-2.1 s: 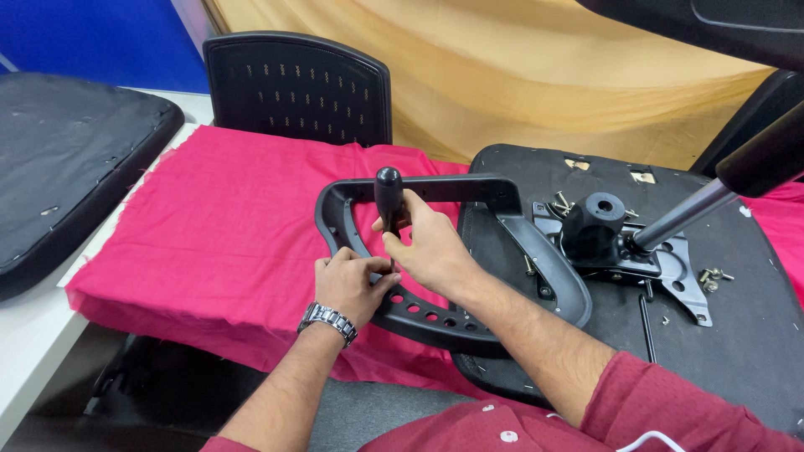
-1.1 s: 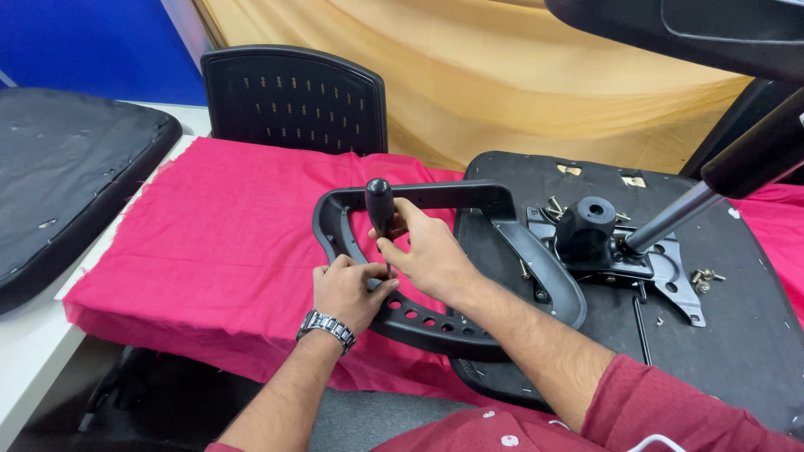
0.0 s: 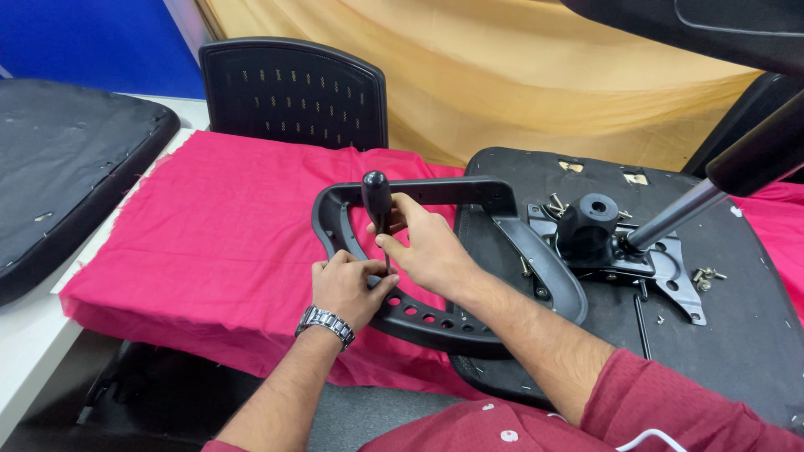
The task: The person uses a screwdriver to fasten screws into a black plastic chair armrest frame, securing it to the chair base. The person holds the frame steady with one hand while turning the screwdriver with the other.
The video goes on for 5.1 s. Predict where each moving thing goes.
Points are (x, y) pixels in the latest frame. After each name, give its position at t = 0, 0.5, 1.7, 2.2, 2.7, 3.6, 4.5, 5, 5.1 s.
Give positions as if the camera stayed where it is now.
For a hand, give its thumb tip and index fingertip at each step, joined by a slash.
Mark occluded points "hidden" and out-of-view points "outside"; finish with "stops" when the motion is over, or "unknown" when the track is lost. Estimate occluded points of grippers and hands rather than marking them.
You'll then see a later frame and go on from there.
black-handled screwdriver: (379, 215) (383, 217) (380, 218) (387, 213) (393, 213) (389, 210) (394, 210) (401, 206) (402, 210)
right hand: (377, 236)/(377, 208) (375, 240)/(381, 210) (368, 241)/(376, 210) (374, 236)/(383, 207) (375, 236)/(383, 212) (382, 235)/(378, 209) (390, 234)/(387, 207) (395, 228)/(394, 202) (395, 231)/(395, 203)

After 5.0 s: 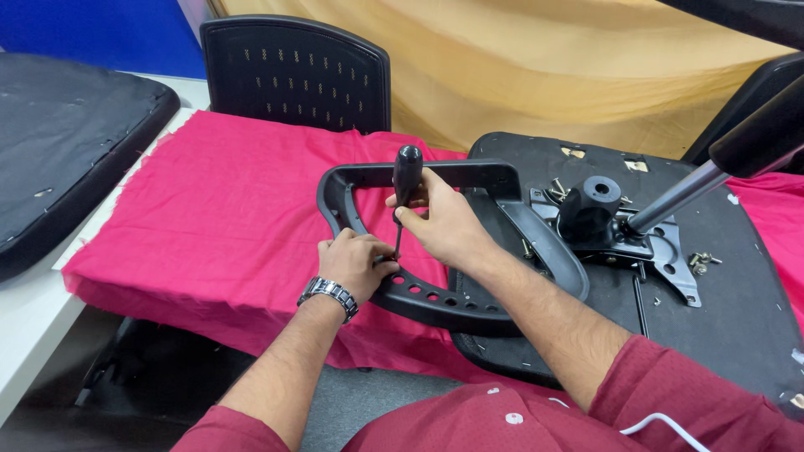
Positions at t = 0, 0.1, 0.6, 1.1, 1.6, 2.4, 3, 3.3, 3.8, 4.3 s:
black-handled screwdriver: (404, 190) (406, 193) (401, 198) (395, 198) (396, 196) (395, 201) (385, 196) (394, 200) stops
left hand: (397, 265)/(391, 255) (400, 268)/(389, 261) (401, 270)/(389, 267) stops
right hand: (398, 211)/(397, 185) (398, 214)/(399, 186) (391, 219)/(397, 194) (387, 218)/(392, 194) (389, 217)/(390, 194) (379, 222)/(392, 203) (384, 223)/(385, 195) (380, 222)/(391, 199) (379, 222)/(390, 203) (391, 222)/(394, 203)

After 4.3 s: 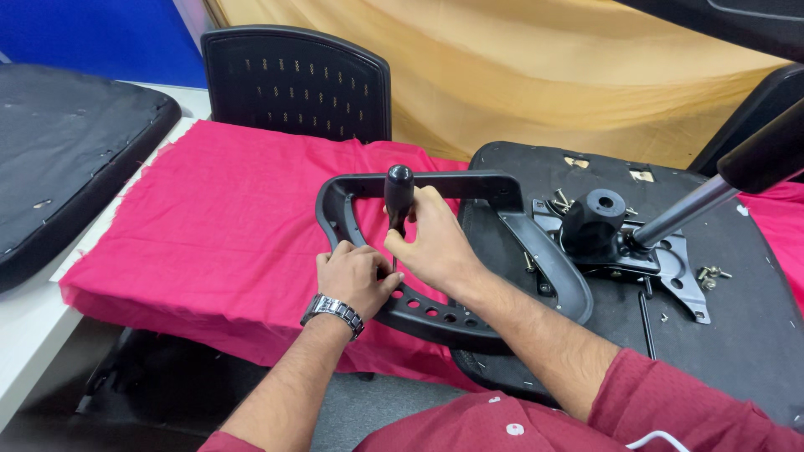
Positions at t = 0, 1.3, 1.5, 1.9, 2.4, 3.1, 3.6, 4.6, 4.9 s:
black-handled screwdriver: (398, 207) (400, 207) (401, 199) (400, 208) (397, 209) (404, 207) (399, 210) (439, 206) (454, 209)
left hand: (401, 279)/(386, 280) (405, 276)/(388, 273) (404, 270)/(393, 266) (407, 277)/(388, 273) (406, 277)/(387, 276) (407, 278)/(388, 276) (405, 273)/(390, 272) (401, 280)/(391, 276) (399, 272)/(381, 258)
right hand: (393, 231)/(396, 212) (382, 233)/(396, 211) (394, 226)/(400, 196) (387, 235)/(398, 204) (382, 236)/(390, 212) (388, 237)/(396, 207) (384, 236)/(390, 217) (427, 226)/(432, 194) (442, 229)/(446, 198)

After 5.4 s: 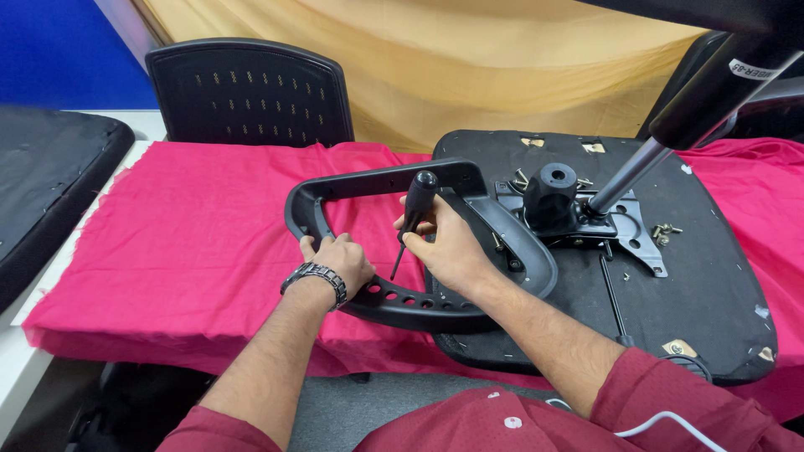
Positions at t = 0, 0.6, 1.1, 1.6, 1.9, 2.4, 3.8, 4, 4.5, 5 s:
black-handled screwdriver: (415, 213) (399, 208) (396, 211) (383, 226) (370, 225) (378, 220) (395, 205) (392, 209) (401, 207) (402, 201)
left hand: (369, 270)/(358, 265) (357, 282)/(360, 275) (360, 274)/(361, 272) (365, 260)/(350, 257) (363, 266)/(353, 261) (364, 269)/(353, 264) (361, 264)/(350, 259) (362, 265)/(350, 260) (358, 277)/(365, 274) (365, 277)/(365, 277)
right hand: (403, 236)/(404, 204) (388, 227)/(389, 196) (386, 232)/(385, 201) (372, 245)/(378, 223) (371, 246)/(365, 218) (376, 241)/(377, 216) (381, 223)/(385, 181) (372, 230)/(386, 203) (387, 228)/(393, 192) (385, 224)/(400, 190)

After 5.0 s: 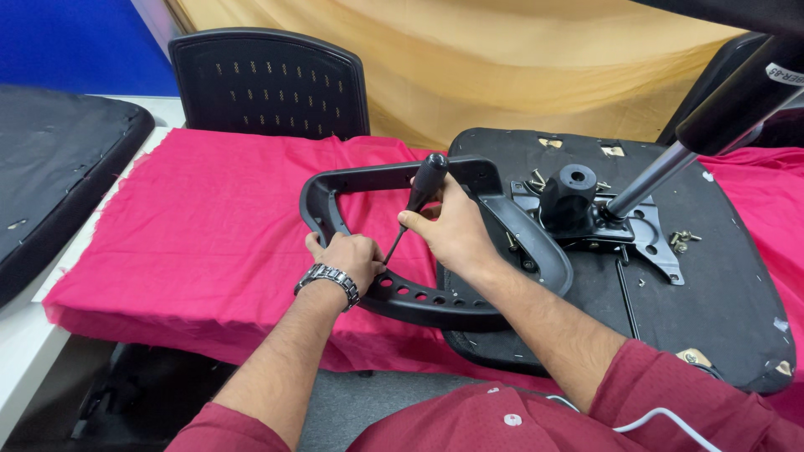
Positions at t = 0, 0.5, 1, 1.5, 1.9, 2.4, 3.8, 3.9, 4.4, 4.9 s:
black-handled screwdriver: (421, 195) (421, 197) (418, 198) (439, 179) (525, 176) (627, 235) (718, 286) (714, 286) (710, 249) (663, 209)
left hand: (380, 269)/(379, 270) (377, 265)/(381, 266) (382, 266)/(379, 266) (390, 262)/(386, 260) (438, 254)/(438, 251) (570, 237)/(567, 240) (692, 293)/(685, 295) (688, 295)/(683, 297) (548, 241)/(549, 236) (540, 281)/(533, 293)
right hand: (403, 217)/(419, 183) (402, 218)/(417, 198) (399, 222)/(416, 197) (423, 196)/(432, 176) (501, 177)/(507, 164) (592, 227)/(589, 232) (687, 279)/(689, 286) (683, 279)/(688, 286) (690, 207)/(676, 233) (647, 189)/(632, 206)

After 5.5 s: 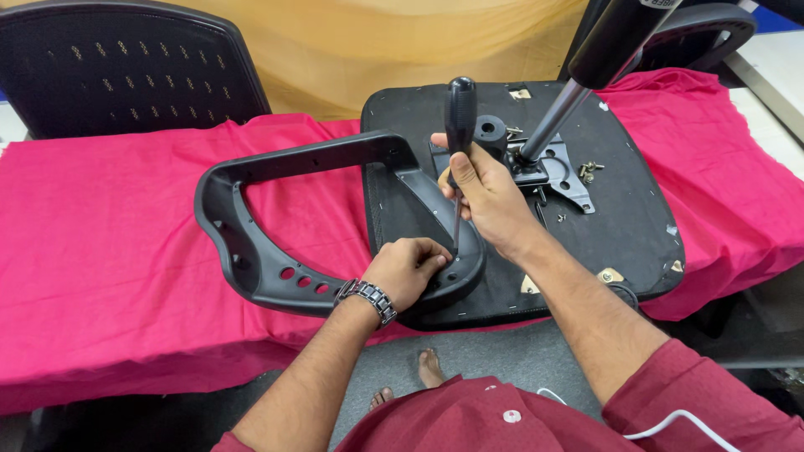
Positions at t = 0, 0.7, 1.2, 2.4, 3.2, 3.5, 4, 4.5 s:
black-handled screwdriver: (460, 144) (451, 154) (437, 179) (435, 180) (443, 178) (445, 178) stops
left hand: (442, 259)/(444, 257) (449, 256)/(450, 253) (451, 258)/(453, 252) (455, 261)/(459, 260) (458, 258)/(462, 258) (459, 261)/(466, 257) stops
right hand: (455, 151)/(431, 141) (445, 173)/(423, 153) (431, 212)/(416, 191) (437, 210)/(415, 193) (425, 217)/(432, 193) (439, 213)/(431, 185) (437, 221)/(438, 194) (432, 223)/(447, 194)

